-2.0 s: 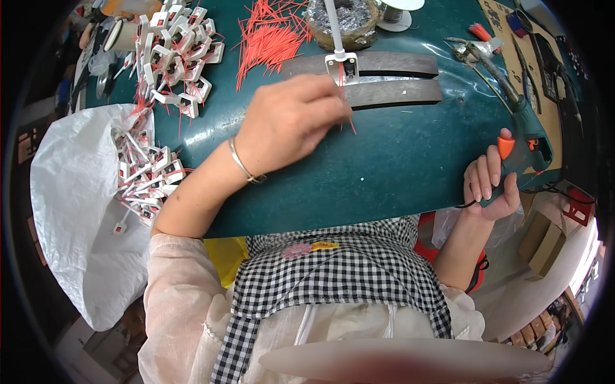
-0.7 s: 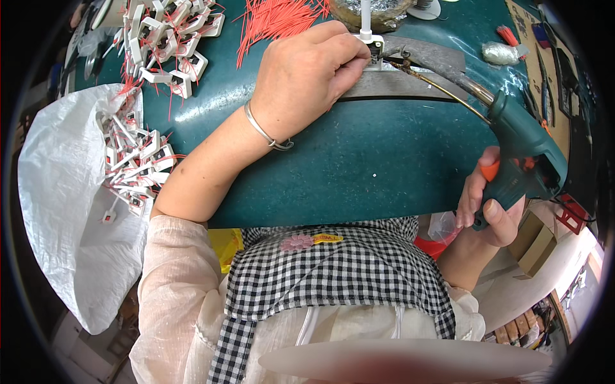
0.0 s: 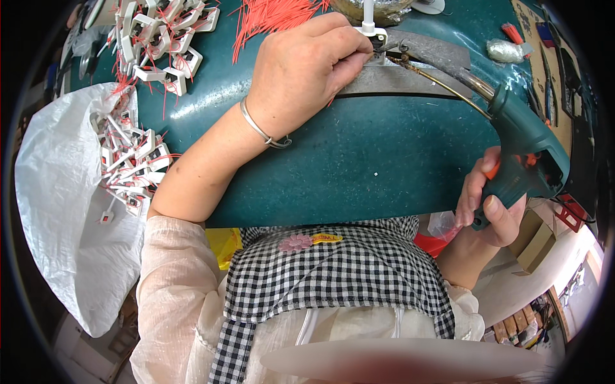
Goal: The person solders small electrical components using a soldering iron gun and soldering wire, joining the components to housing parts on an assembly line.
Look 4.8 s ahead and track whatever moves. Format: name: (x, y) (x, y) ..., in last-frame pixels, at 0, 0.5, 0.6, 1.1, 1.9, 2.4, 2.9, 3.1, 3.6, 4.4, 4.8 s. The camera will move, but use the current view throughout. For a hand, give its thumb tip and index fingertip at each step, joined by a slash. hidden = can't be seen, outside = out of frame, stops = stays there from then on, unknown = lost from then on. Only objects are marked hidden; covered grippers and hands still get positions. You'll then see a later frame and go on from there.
green soldering gun with orange trigger: (517, 125) (520, 126) (521, 124) (540, 128) (544, 149) (530, 143) (519, 140) (516, 136) (511, 132) (507, 129) (523, 132)
left hand: (368, 56)/(366, 49) (377, 53)/(377, 51) (376, 53)/(375, 51) (368, 57)/(370, 50) (306, 7)/outside (327, 27)/(314, 19) (364, 59)/(365, 53) (364, 59)/(365, 53) (365, 60)/(364, 53) (373, 55)/(374, 54) (372, 54)/(375, 50)
right hand: (495, 198)/(487, 153) (495, 203)/(494, 163) (499, 203)/(495, 157) (516, 207)/(502, 129) (518, 219)/(510, 148) (508, 214)/(498, 143) (498, 214)/(487, 147) (496, 210)/(486, 148) (487, 208)/(481, 158) (479, 203)/(480, 167) (499, 209)/(488, 146)

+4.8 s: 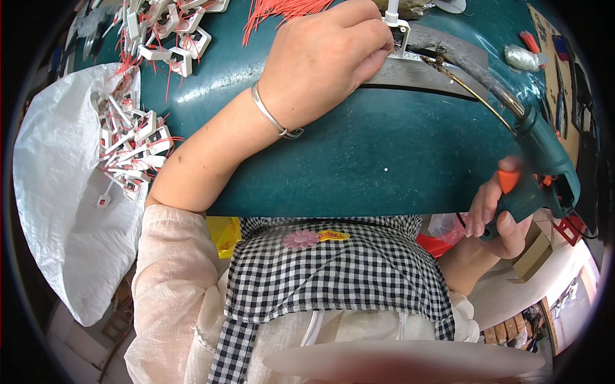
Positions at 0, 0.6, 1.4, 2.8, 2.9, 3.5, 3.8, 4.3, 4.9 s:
green soldering gun with orange trigger: (538, 140) (560, 148) (559, 146) (559, 145) (560, 149) (560, 150) (559, 149) (560, 155) (532, 154)
white plastic housing with stem: (396, 36) (396, 36) outside hidden hidden hidden hidden hidden hidden
white plastic housing with stem: hidden hidden hidden (224, 100) (315, 64) (392, 38) stops
left hand: (393, 45)/(398, 41) (360, 42)/(356, 29) (105, 36)/(101, 33) (194, 74)/(209, 34) (304, 34)/(308, 12) (378, 27)/(392, 30) (383, 60)/(403, 57) (376, 53)/(393, 52) (375, 47)/(395, 42)
right hand: (509, 216)/(502, 151) (536, 202)/(532, 140) (538, 189)/(534, 137) (539, 189)/(533, 134) (538, 191)/(533, 134) (540, 201)/(534, 141) (540, 199)/(534, 139) (536, 212)/(532, 147) (501, 224)/(497, 152)

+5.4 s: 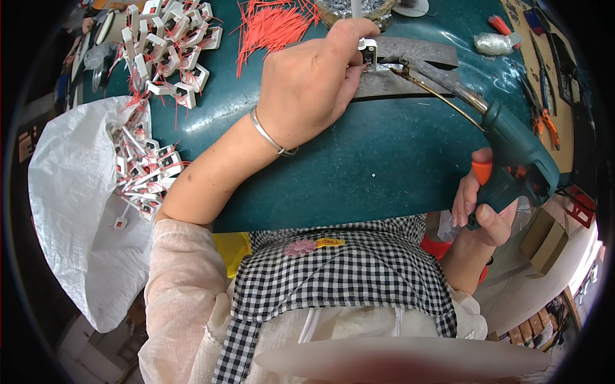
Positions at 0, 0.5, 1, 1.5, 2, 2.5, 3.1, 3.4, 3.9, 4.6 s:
green soldering gun with orange trigger: (508, 135) (507, 131) (504, 127) (504, 125) (507, 125) (523, 128) (530, 130) (538, 139) (541, 141) (531, 141)
left hand: (354, 62)/(375, 33) (371, 53)/(380, 32) (360, 61)/(366, 34) (359, 59)/(365, 33) (357, 58)/(366, 32) (360, 56)/(368, 32) (361, 54)/(367, 33) (347, 58)/(354, 38) (269, 45)/(261, 40) (256, 45)/(252, 41)
right hand: (485, 209)/(476, 146) (483, 205)/(476, 153) (481, 201)/(475, 154) (483, 200)/(477, 158) (485, 202)/(481, 168) (501, 204)/(487, 147) (512, 209)/(500, 139) (516, 212)/(505, 145) (518, 213)/(506, 145) (508, 213)/(497, 143)

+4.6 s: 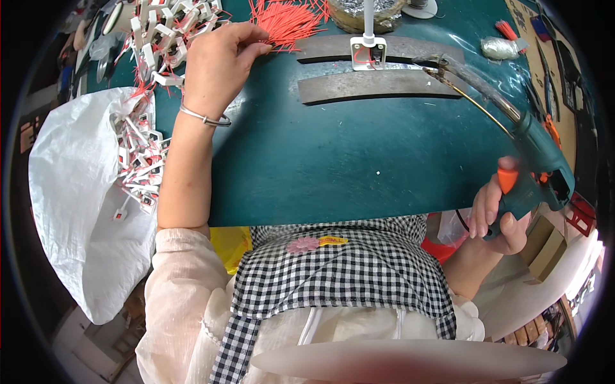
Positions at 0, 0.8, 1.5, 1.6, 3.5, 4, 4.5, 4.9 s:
green soldering gun with orange trigger: (536, 146) (512, 139) (507, 137) (507, 137) (526, 143) (510, 139) (504, 146) (533, 145)
short red wire: (277, 44) (356, 67) (355, 65) (355, 66) hidden (348, 69) stops
left hand: (266, 40)/(263, 36) (365, 65)/(361, 60) stops
right hand: (512, 216)/(503, 147) (489, 211)/(481, 153) (478, 208)/(478, 167) (477, 208)/(478, 169) (499, 209)/(494, 144) (484, 208)/(479, 154) (469, 207)/(474, 165) (502, 209)/(498, 142)

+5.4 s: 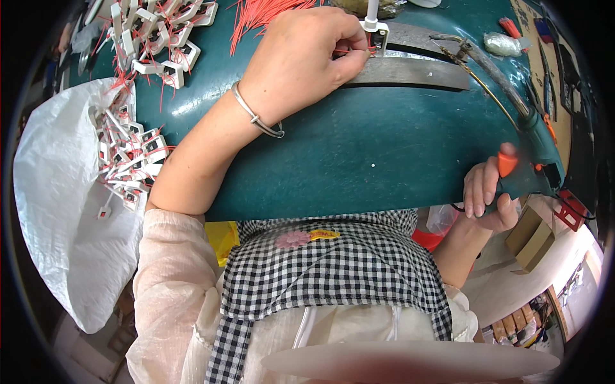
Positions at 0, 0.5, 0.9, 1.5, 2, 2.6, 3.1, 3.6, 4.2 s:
green soldering gun with orange trigger: (539, 140) (539, 132) (536, 134) (533, 102) (509, 24) (507, 33) (496, 17) (521, 22) hidden
white plastic housing with stem: (375, 37) (375, 37) (373, 36) (194, 58) (180, 62) stops
white plastic housing with stem: hidden hidden hidden hidden (161, 136) (156, 134) (163, 142) (160, 137) (158, 115)
short red wire: (351, 52) (343, 50) (364, 66) hidden hidden hidden hidden hidden hidden
left hand: (358, 55)/(354, 51) (290, 22)/(300, 13) outside (162, 78)/(156, 70) (149, 120)/(139, 103) (164, 136)/(157, 122) (168, 150)/(154, 132) (160, 147)/(146, 129) (151, 125)/(145, 109)
right hand: (511, 199)/(503, 134) (517, 192)/(506, 128) (515, 184)/(507, 127) (533, 161)/(502, 100) (509, 66)/(478, 36) (484, 87)/(487, 43) (495, 66)/(471, 36) (502, 76)/(488, 40) (568, 140)/(558, 63)

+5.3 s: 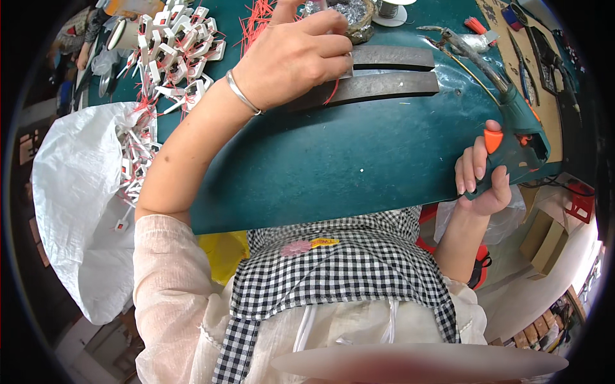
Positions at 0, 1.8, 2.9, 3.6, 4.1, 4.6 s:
white plastic housing with stem: (341, 63) (340, 62) (313, 54) (324, 59) (349, 65) (347, 60)
left hand: (341, 49)/(353, 44) (317, 82)/(330, 77) (305, 45)/(302, 42) (318, 43)/(317, 38) (354, 72)/(357, 64) (344, 63)/(343, 58)

